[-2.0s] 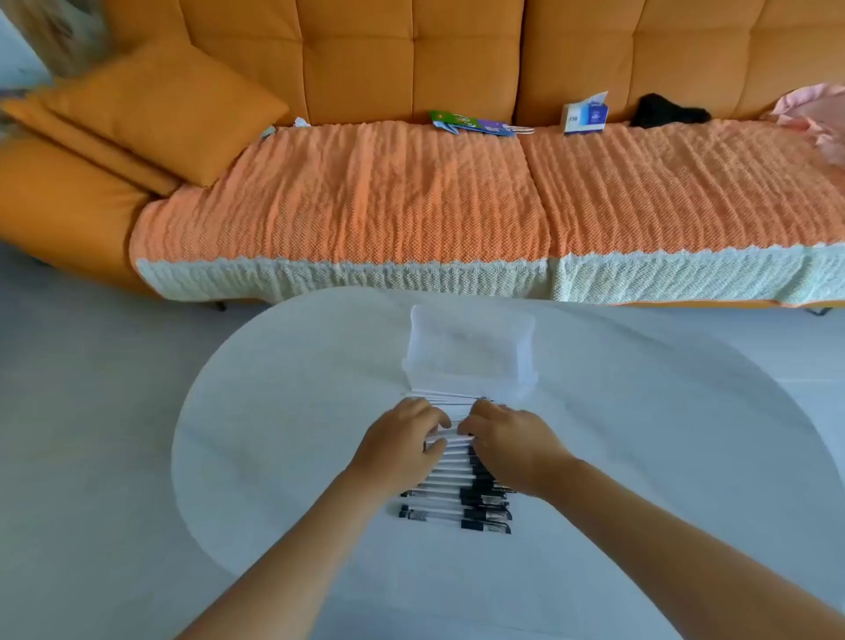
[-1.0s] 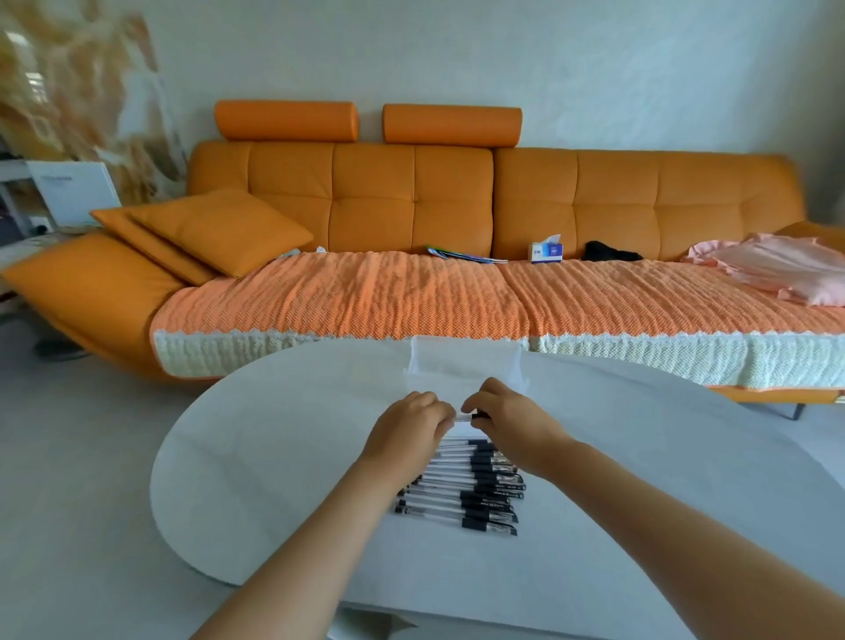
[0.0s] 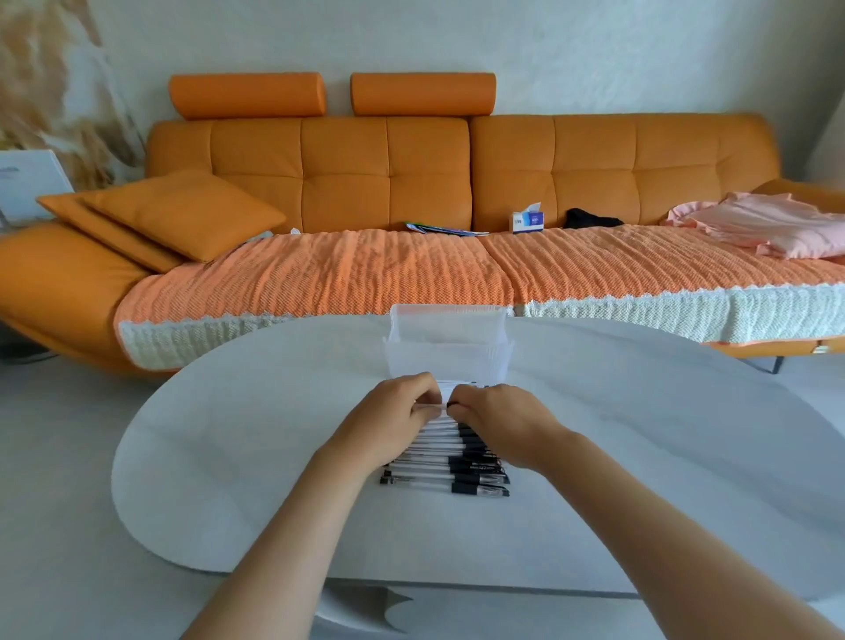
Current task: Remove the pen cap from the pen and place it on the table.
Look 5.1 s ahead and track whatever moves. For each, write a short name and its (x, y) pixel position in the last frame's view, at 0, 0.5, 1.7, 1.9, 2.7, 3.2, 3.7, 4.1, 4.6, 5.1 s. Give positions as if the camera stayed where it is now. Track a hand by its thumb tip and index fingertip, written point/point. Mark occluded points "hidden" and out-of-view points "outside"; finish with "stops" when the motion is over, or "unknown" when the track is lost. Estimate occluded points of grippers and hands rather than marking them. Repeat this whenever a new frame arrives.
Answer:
clear gel pen with black grip: (436, 406) (448, 402) (442, 409) (437, 409) (443, 417) (455, 423) (441, 427) (329, 419) (402, 439) (428, 468)
small metal pen tip cone: hidden (484, 405) (476, 410) (476, 412) (475, 417) (486, 424) (474, 427) hidden hidden hidden
white pen refill: hidden hidden hidden hidden hidden hidden hidden (439, 422) (454, 441) (463, 487)
left hand: (440, 406)/(436, 408) (468, 402)/(465, 400) (457, 403)/(458, 402) (453, 403)/(455, 405) (462, 410)/(453, 425) (473, 406)/(456, 427) (456, 412)/(435, 437) (361, 416)/(355, 420) (430, 439)/(419, 442) (452, 481)/(450, 475)
right hand: (450, 403)/(460, 408) (543, 410)/(528, 399) (473, 410)/(475, 407) (471, 409)/(475, 421) (473, 419)/(474, 417) (482, 425)/(488, 421) (472, 428)/(477, 426) (482, 423)/(485, 431) (470, 444)/(477, 441) (543, 443)/(546, 437)

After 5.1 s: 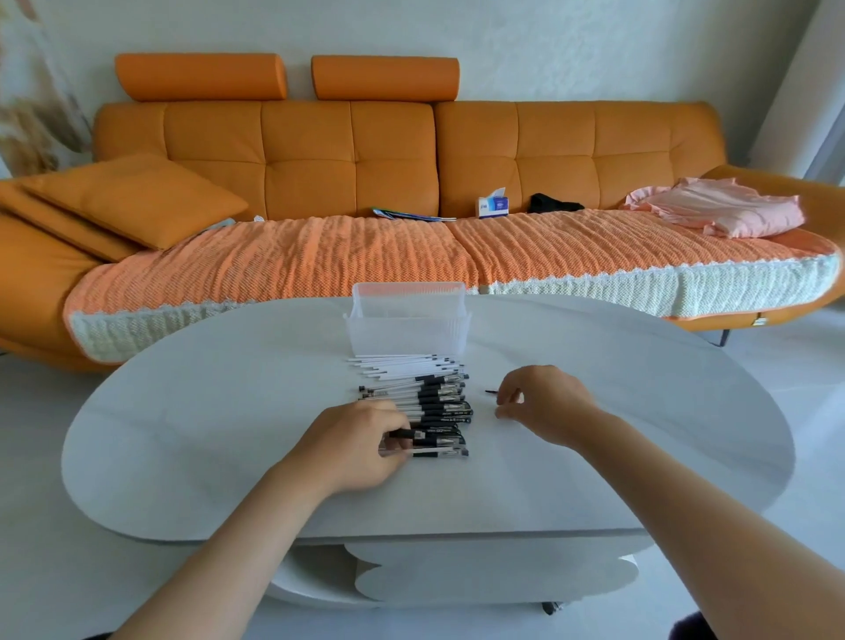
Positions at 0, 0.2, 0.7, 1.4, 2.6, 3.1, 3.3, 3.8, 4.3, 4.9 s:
clear gel pen with black grip: (385, 433) (395, 432) (404, 414) (377, 380) (398, 356) (371, 362) (367, 362) (348, 367) (356, 375) (383, 381)
white pen refill: (420, 450) (426, 460) (437, 453) (422, 458) stops
white pen refill: hidden hidden hidden (429, 357) (448, 358) (428, 355) (424, 355) (409, 356) (411, 367) (427, 376)
left hand: (409, 444)/(407, 439) (426, 455)/(421, 428) (436, 440)/(432, 407) (396, 375)/(400, 373) (413, 350)/(419, 348) (390, 353)/(398, 348) (383, 353)/(397, 352) (367, 358)/(377, 354) (380, 369)/(392, 361) (409, 378)/(415, 370)
right hand: (496, 406)/(500, 401) (490, 400)/(484, 400) (480, 358)/(473, 355) (472, 352)/(470, 359) (483, 358)/(473, 367) (471, 356)/(463, 363) (462, 356)/(452, 362) (450, 356)/(437, 360) (446, 362)/(433, 361) (453, 374)/(449, 373)

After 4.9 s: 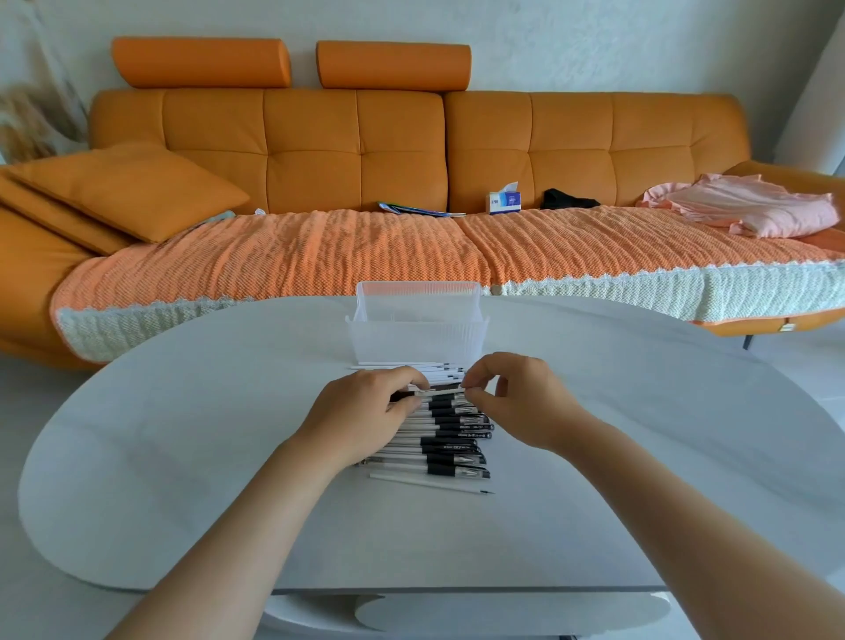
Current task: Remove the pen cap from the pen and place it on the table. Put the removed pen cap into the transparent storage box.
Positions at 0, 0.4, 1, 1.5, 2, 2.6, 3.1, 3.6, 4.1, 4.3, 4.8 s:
clear gel pen with black grip: (389, 396) (407, 411) (462, 404) (455, 408) (454, 407) (438, 404) (432, 404) (435, 406) (441, 408) stops
small metal pen tip cone: (505, 420) (505, 420) (505, 420) (505, 420) (505, 420) (493, 402) (474, 402) stops
white pen refill: (440, 391) (448, 408) (494, 409) (489, 410) (491, 407) (473, 404) (465, 403) hidden hidden hidden hidden
left hand: (420, 393)/(426, 384) (437, 406)/(440, 402) (492, 405)/(492, 405) (481, 404)/(481, 403) (483, 404)/(483, 400) (469, 402)/(467, 396) (464, 400)/(462, 397) (463, 405)/(463, 405) (468, 407)/(471, 410) (463, 404)/(470, 408) (463, 410)/(466, 401)
right hand: (470, 389)/(465, 389) (462, 406)/(460, 404) (503, 409)/(503, 428) (518, 457)/(518, 455) (529, 407)/(507, 406) (497, 406)/(497, 404) (478, 407)/(480, 404) (470, 406)/(473, 404) (477, 406)/(483, 419) (477, 411)/(480, 413) (481, 397)/(481, 407)

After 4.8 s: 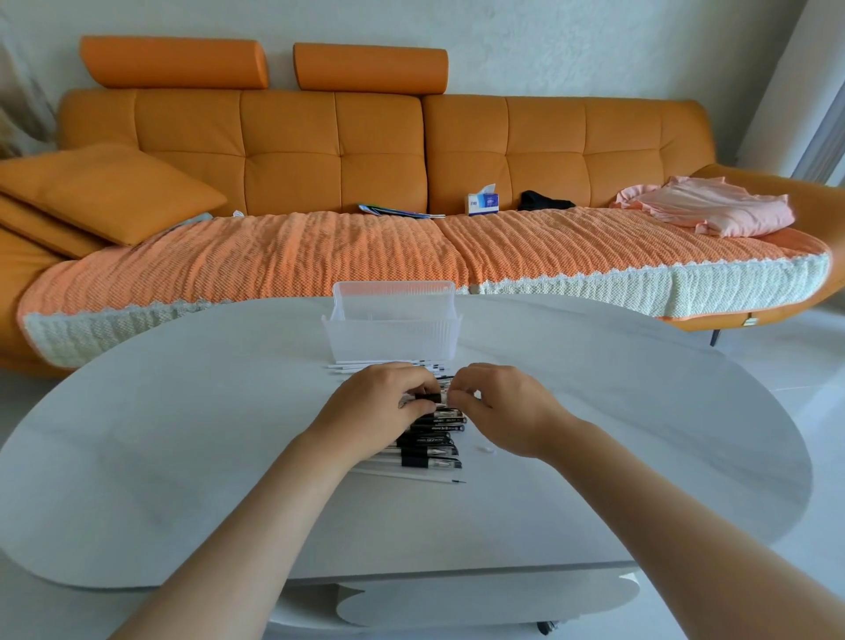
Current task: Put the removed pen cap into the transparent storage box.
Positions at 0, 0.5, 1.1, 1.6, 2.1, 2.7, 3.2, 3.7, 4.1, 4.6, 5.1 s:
clear gel pen with black grip: (415, 397) (419, 396) (424, 392) (422, 394) (416, 400) (392, 392) (368, 371) (375, 306) (378, 331) (383, 342) (389, 354)
clear pen cap with black clip: (494, 402) (494, 402) (494, 402) (486, 392) (460, 397) hidden hidden hidden hidden hidden hidden
white pen refill: (407, 476) (407, 476) (407, 476) (407, 476) (407, 476) (407, 476) (407, 476) (407, 476) (407, 476) (407, 476) (431, 479)
left hand: (435, 403)/(437, 394) (442, 395)/(442, 395) (439, 390)/(443, 384) (440, 394)/(440, 390) (434, 398)/(436, 395) (390, 393)/(400, 390) (368, 367)/(364, 367) (344, 356)/(314, 305) (350, 352)/(323, 307) (350, 344)/(338, 304) (428, 466)/(421, 455)
right hand: (452, 391)/(453, 400) (456, 394)/(452, 394) (500, 386)/(491, 368) (481, 392)/(480, 385) (446, 399)/(444, 394) (407, 391)/(409, 410) (385, 373)/(364, 365) (406, 293)/(391, 293) (381, 314)/(388, 330) (404, 315)/(386, 321) (483, 438)/(473, 436)

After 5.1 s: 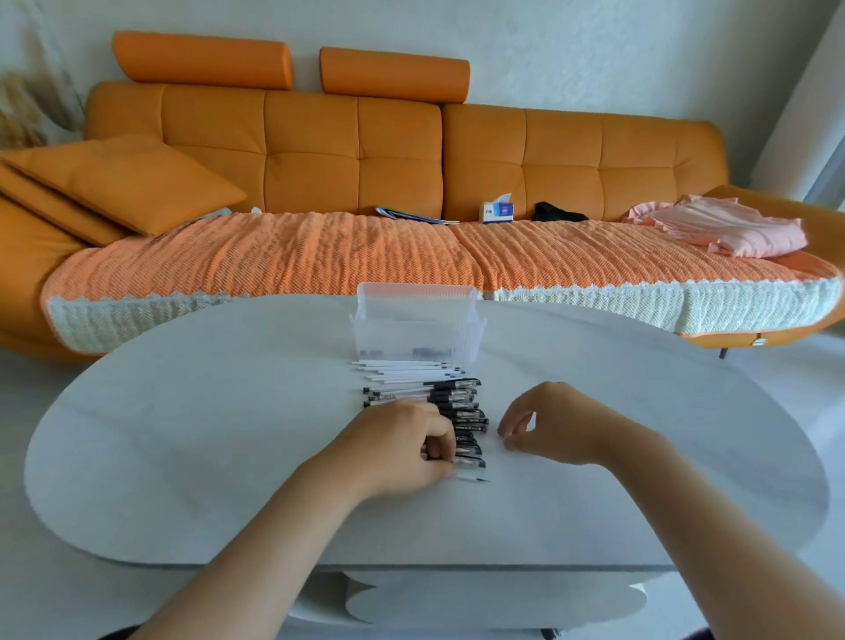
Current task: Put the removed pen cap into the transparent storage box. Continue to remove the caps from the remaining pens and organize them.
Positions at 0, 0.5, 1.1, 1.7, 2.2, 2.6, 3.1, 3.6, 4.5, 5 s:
white pen refill: (456, 478) (448, 452) (440, 423) (444, 426) (418, 455) (420, 481) (413, 471) stops
tiny translucent refill tip protector: (506, 446) (495, 425) (464, 426) (457, 426) (461, 458) (465, 485) (471, 473) stops
clear gel pen with black grip: hidden hidden hidden hidden hidden (450, 458) (433, 412) (426, 406) (436, 400) (429, 390)
clear pen cap with black clip: hidden hidden hidden hidden hidden hidden (468, 416) hidden hidden (503, 402)
left hand: (456, 464)/(450, 453) (461, 437)/(453, 438) (435, 415)/(429, 420) (440, 418)/(443, 419) (444, 453)/(446, 455) (442, 476)/(443, 472) (438, 427)/(437, 407) (437, 412)/(434, 400) (446, 405)/(447, 400) (445, 396)/(444, 385)
right hand: (508, 440)/(498, 438) (501, 416)/(500, 419) (468, 426)/(469, 423) (460, 422)/(472, 430) (463, 425)/(465, 432) (472, 463)/(474, 458) (476, 415)/(476, 420) (447, 401)/(448, 415) (455, 397)/(466, 410) (515, 400)/(491, 398)

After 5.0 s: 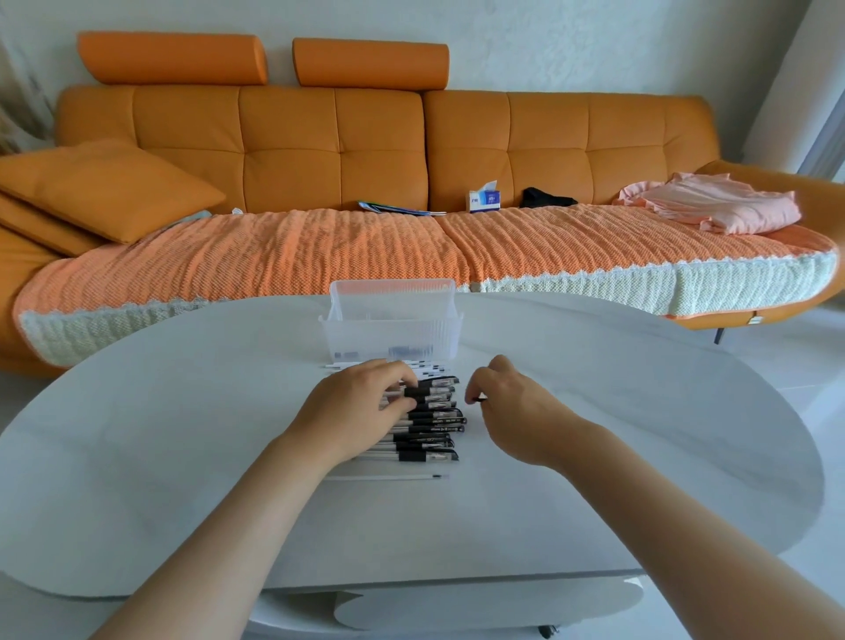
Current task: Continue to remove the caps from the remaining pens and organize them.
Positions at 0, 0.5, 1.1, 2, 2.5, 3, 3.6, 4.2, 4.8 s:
clear gel pen with black grip: (399, 392) (419, 401) (413, 397) (396, 400) (407, 396) (408, 398) (278, 380) (356, 417) (374, 441)
clear pen cap with black clip: (481, 400) (484, 421) stops
white pen refill: hidden hidden hidden hidden hidden hidden (398, 398) (412, 407) (419, 481)
small metal pen tip cone: (438, 391) (460, 402) (443, 397) (425, 400) (442, 395) (440, 399) hidden hidden (477, 429)
left hand: (416, 397)/(414, 386) (434, 403)/(435, 396) (426, 401)/(426, 395) (409, 398)/(410, 390) (424, 391)/(423, 392) (422, 392)/(425, 394) (317, 390)/(320, 387) (384, 419)/(383, 417) (412, 467)/(407, 439)
right hand: (493, 397)/(468, 396) (476, 409)/(469, 399) (446, 391)/(452, 405) (431, 394)/(438, 410) (427, 410)/(432, 383) (441, 396)/(439, 395) (449, 392)/(449, 404) (446, 395)/(434, 392) (476, 434)/(467, 422)

